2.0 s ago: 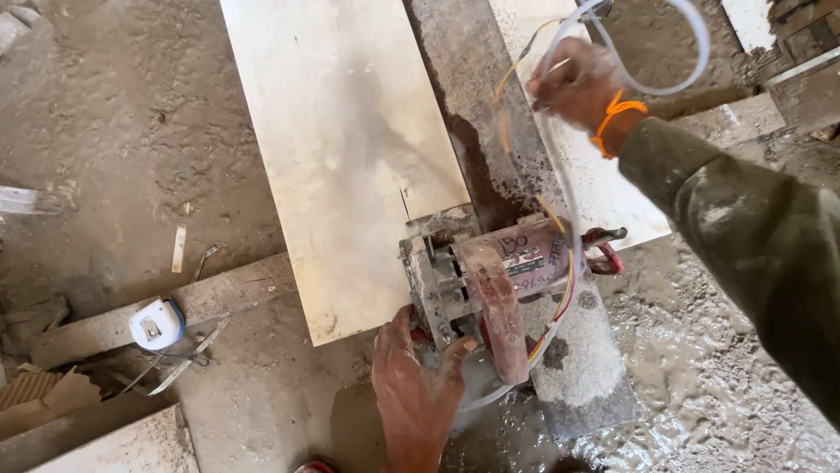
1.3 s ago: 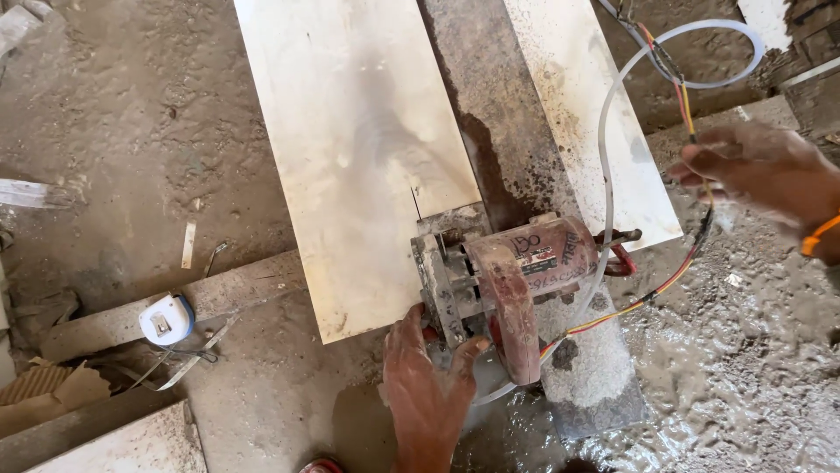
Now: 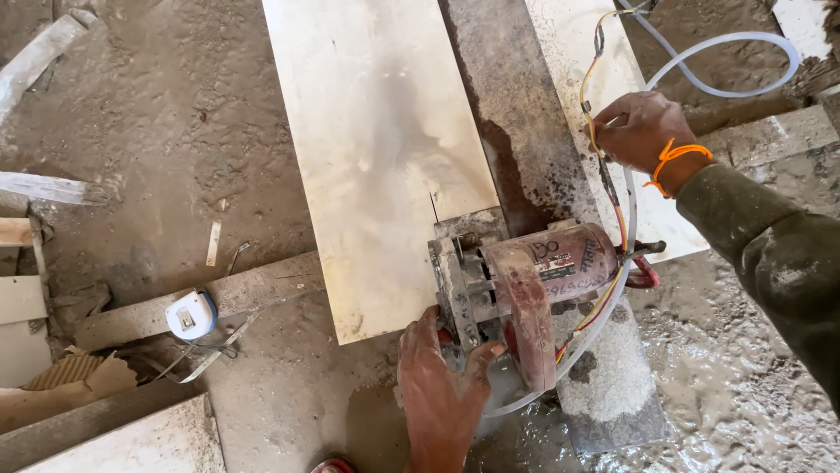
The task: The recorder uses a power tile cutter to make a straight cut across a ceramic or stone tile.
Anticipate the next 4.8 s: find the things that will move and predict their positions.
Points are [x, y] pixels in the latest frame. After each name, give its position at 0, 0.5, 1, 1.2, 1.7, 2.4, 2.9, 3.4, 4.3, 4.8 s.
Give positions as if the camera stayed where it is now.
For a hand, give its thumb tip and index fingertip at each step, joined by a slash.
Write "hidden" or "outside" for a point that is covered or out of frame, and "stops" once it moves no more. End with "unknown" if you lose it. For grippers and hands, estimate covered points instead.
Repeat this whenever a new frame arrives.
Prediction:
red power tile cutter: [521, 280] [521, 280] [523, 279] [524, 275] [524, 272] [520, 271] [520, 269] [520, 267] stops
left hand: [504, 343]/[424, 311] [503, 341]/[427, 309] [505, 339]/[428, 312] [506, 340]/[424, 313] [495, 330]/[430, 310] [496, 338]/[438, 305] [498, 335]/[435, 304] [493, 336]/[434, 302] [494, 329]/[435, 301] [495, 328]/[432, 300]
right hand: [591, 134]/[600, 134] [620, 156]/[634, 155] [595, 200]/[613, 194] [601, 195]/[631, 167] [490, 327]/[509, 322] [496, 316]/[508, 305] [496, 313]/[513, 311] [495, 311]/[507, 292] [494, 309]/[508, 300] [491, 308]/[503, 284]

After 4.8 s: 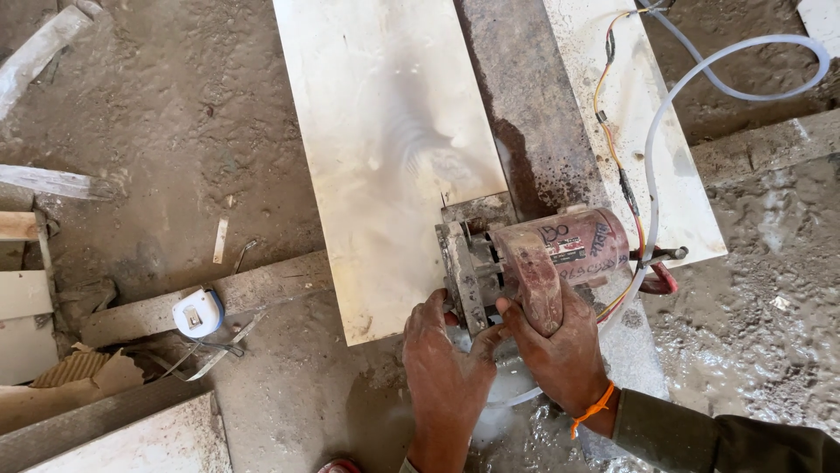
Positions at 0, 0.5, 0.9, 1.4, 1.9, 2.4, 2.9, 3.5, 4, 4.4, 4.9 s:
right hand: [501, 304]/[514, 281] [501, 301]/[512, 279] [500, 300]/[512, 279] [500, 298]/[511, 280] [498, 295]/[510, 278] [497, 293]/[507, 273] [497, 290]/[504, 271] [494, 284]/[506, 271] [496, 284]/[510, 272] [504, 285]/[515, 282] [508, 282]/[520, 282]

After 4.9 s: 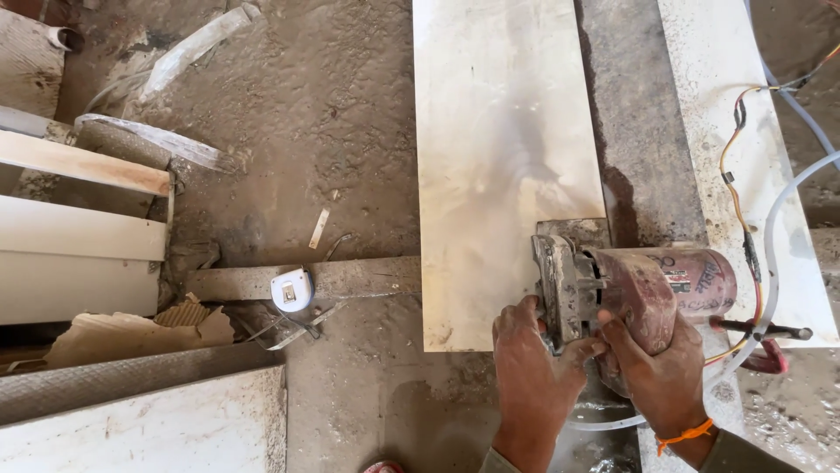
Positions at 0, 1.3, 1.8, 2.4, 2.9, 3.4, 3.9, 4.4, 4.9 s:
red power tile cutter: [630, 289] [627, 282] [628, 277] [627, 271] [628, 270] [629, 267] [629, 265] stops
left hand: [606, 341]/[534, 302] [608, 336]/[534, 296] [599, 336]/[534, 292] [599, 333]/[535, 290] [596, 330]/[537, 286] [596, 328]/[534, 282] [596, 326]/[536, 282] stops
right hand: [606, 317]/[616, 321] [605, 311]/[614, 308] [600, 306]/[614, 304] [599, 300]/[614, 294] [599, 297]/[615, 289] [600, 296]/[613, 288] [598, 294]/[613, 292] [599, 289]/[613, 281] [598, 289]/[612, 279]

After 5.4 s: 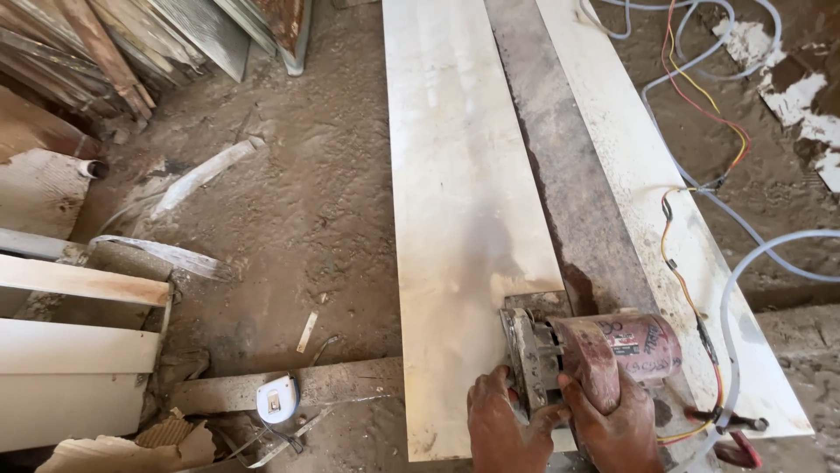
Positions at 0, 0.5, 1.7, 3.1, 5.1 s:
red power tile cutter: [585, 353] [585, 345] [584, 342] [582, 338] [566, 329]
left hand: [562, 412]/[509, 374] [565, 409]/[507, 368] [562, 400]/[505, 359] [562, 399]/[502, 356] [528, 382]/[490, 353]
right hand: [567, 382]/[581, 374] [563, 373]/[589, 345] [563, 365]/[576, 351] [560, 360]/[572, 344] [524, 362]/[573, 305]

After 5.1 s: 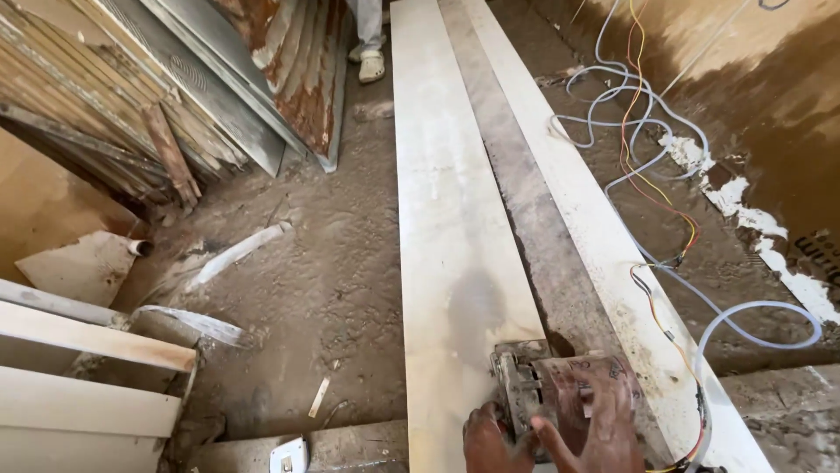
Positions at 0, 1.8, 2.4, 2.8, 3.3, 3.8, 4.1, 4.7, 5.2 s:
red power tile cutter: [562, 389] [569, 407] [560, 404] [561, 401] [558, 393] [557, 383] [557, 381] [556, 377] [554, 374]
left hand: [531, 443]/[495, 415] [526, 458]/[494, 423] [533, 462]/[488, 423] [534, 458]/[486, 421] [530, 453]/[487, 414] [534, 441]/[491, 402] [533, 437]/[488, 398] [532, 433]/[486, 393] [532, 428]/[487, 390]

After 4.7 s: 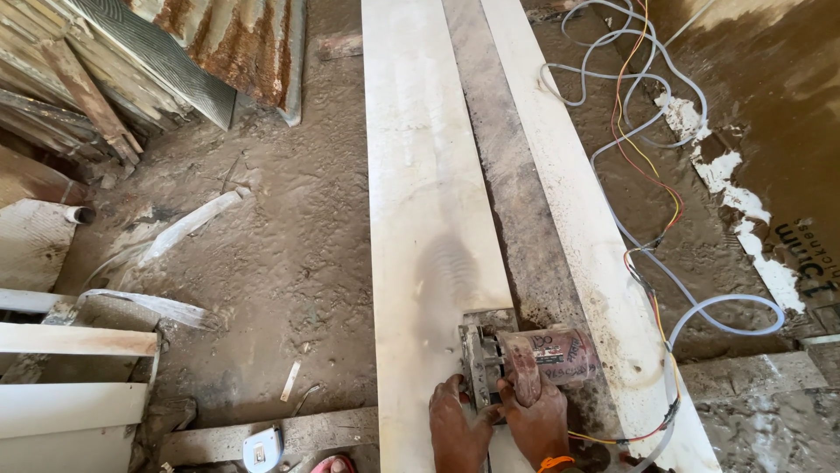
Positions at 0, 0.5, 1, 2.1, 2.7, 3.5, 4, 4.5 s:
red power tile cutter: [524, 360] [523, 358] [521, 355] [523, 348] [522, 343] [523, 340] [523, 337] [523, 332]
left hand: [499, 413]/[458, 375] [499, 409]/[458, 372] [498, 405]/[457, 368] [502, 396]/[462, 365] [501, 393]/[463, 363] [500, 386]/[461, 356] stops
right hand: [499, 383]/[511, 383] [499, 381]/[509, 377] [498, 377]/[511, 375] [499, 369]/[511, 367] [501, 366]/[511, 364] [500, 360]/[508, 361] [500, 357]/[508, 356] [501, 352]/[509, 352]

